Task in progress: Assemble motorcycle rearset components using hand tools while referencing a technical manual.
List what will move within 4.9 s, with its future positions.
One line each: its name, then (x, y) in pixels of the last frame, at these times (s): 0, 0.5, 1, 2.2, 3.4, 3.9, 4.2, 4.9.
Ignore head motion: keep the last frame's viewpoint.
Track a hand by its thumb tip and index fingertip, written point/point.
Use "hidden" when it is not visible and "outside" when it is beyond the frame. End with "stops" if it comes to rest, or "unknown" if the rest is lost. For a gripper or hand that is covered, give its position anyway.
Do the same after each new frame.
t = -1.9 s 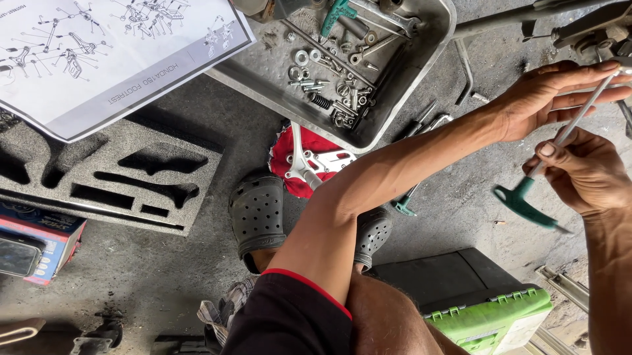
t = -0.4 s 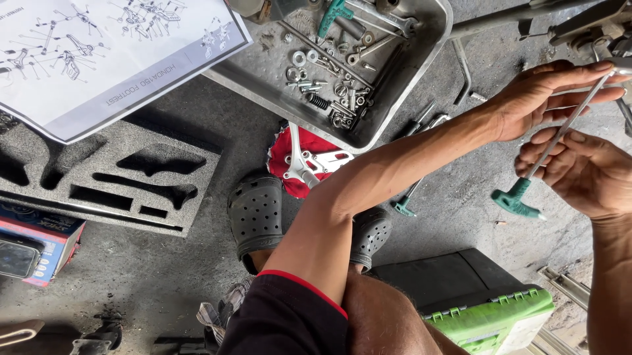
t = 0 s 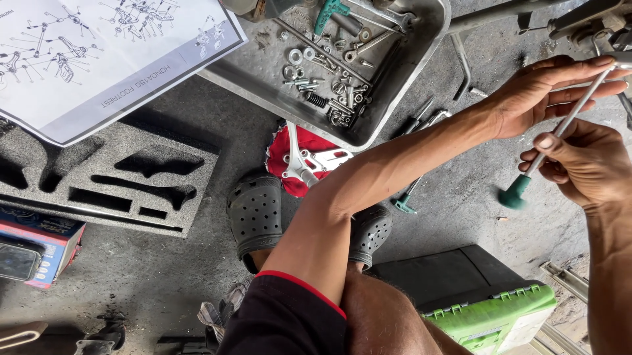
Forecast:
large green T-handle hex key: (539, 160) (544, 165) (528, 157) (427, 202) (419, 209) (421, 211) (423, 212) (433, 217)
silver rearset mounting bracket: (622, 61) outside outside (494, 183) (473, 176) (470, 175) (469, 175) (464, 166)
small metal washer: hidden hidden hidden hidden (288, 44) (287, 43) (290, 45) (475, 132)
left hand: (601, 67)/(624, 65) (620, 71)/(624, 71) (589, 62)/(592, 57) (434, 161)/(448, 138) (292, 49)/(294, 31) (287, 43)/(288, 29) (288, 62)/(294, 34) (467, 141)/(478, 128)
right hand: (543, 137)/(541, 141) (578, 130)/(556, 123) (555, 122)/(534, 113) (467, 167)/(460, 147) (438, 163)/(429, 159) (436, 163)/(430, 156) (433, 163)/(427, 156) (430, 155)/(438, 147)

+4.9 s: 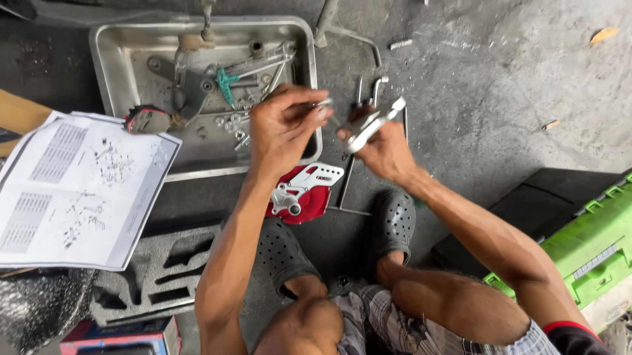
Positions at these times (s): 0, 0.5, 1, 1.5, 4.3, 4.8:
large green T-handle hex key: (390, 179) (389, 180) (397, 183) (392, 181) (367, 151) (367, 151)
silver rearset mounting bracket: (375, 123) (402, 142) (404, 131) (390, 119) hidden outside
small metal washer: (324, 103) (373, 163) (381, 156) hidden hidden hidden
left hand: (323, 113)/(324, 98) (373, 178)/(375, 167) (375, 169)/(382, 163) (365, 138)/(365, 118) unknown
right hand: (337, 135)/(346, 124) (365, 130)/(377, 109) (362, 129)/(380, 102) (354, 124)/(368, 124) outside outside

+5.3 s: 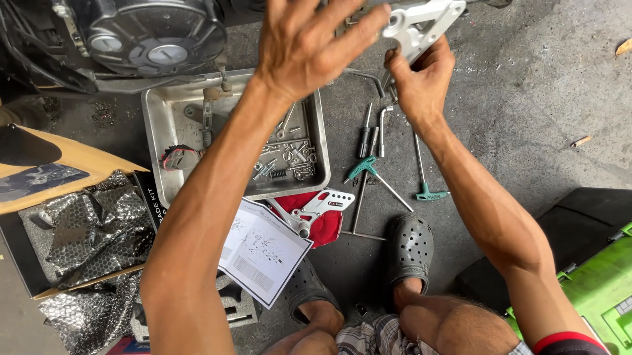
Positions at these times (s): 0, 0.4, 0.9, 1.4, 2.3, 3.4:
silver rearset mounting bracket: (420, 28) (400, 56) (371, 123) (413, 126) (391, 126) (372, 129)
left hand: (382, 30)/(389, 17) (365, 74)/(370, 37) (361, 144)/(351, 109) (341, 144)/(351, 145) (368, 127)/(363, 118) (344, 130)/(347, 121)
right hand: (393, 51)/(407, 38) (384, 88)/(389, 68) (362, 150)/(367, 132) (408, 145)/(410, 132) (381, 151)/(387, 137) (365, 154)/(367, 141)

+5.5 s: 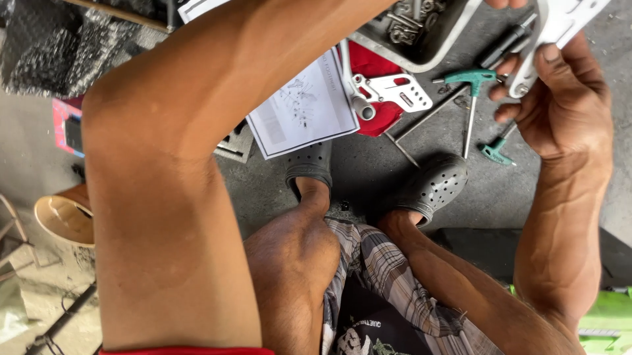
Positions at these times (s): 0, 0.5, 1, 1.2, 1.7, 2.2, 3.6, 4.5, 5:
silver rearset mounting bracket: (558, 22) (528, 27) (525, 37) (523, 30) (531, 28) (524, 30) (519, 30) stops
instruction sheet: (299, 104) (299, 104) (282, 68) (290, 30) outside outside outside stops
right hand: (542, 52)/(536, 19) (531, 54)/(521, 48) (517, 67)/(510, 49) (513, 64)/(512, 46) (507, 67)/(510, 43) (505, 70)/(506, 50) (501, 68)/(503, 46) (500, 69)/(503, 47) (499, 69)/(499, 51)

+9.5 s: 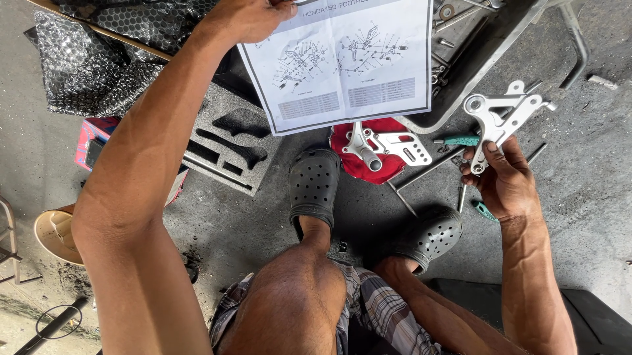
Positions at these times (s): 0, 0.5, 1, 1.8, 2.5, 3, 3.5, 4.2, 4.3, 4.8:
silver rearset mounting bracket: (498, 118) (499, 117) (498, 116) (496, 116) (497, 115) (487, 121) (508, 114) (476, 138) (470, 137) (471, 144)
left hand: (292, 9)/(278, 19) (292, 7)/(281, 15) (291, 6)/(278, 17) (290, 7)/(282, 13) (350, 47)/(345, 32) (453, 114)/(458, 104) (471, 118)/(479, 102) (448, 136)/(451, 121) (445, 128)/(447, 112) (446, 145)/(451, 130)
right hand: (487, 147)/(485, 133) (487, 146)/(485, 129) (487, 145)/(484, 129) (487, 144)/(484, 131) (484, 144)/(489, 146) (476, 150)/(471, 133) (476, 152)/(496, 125) (446, 185)/(445, 165) (445, 186)/(441, 166) (447, 190)/(444, 168)

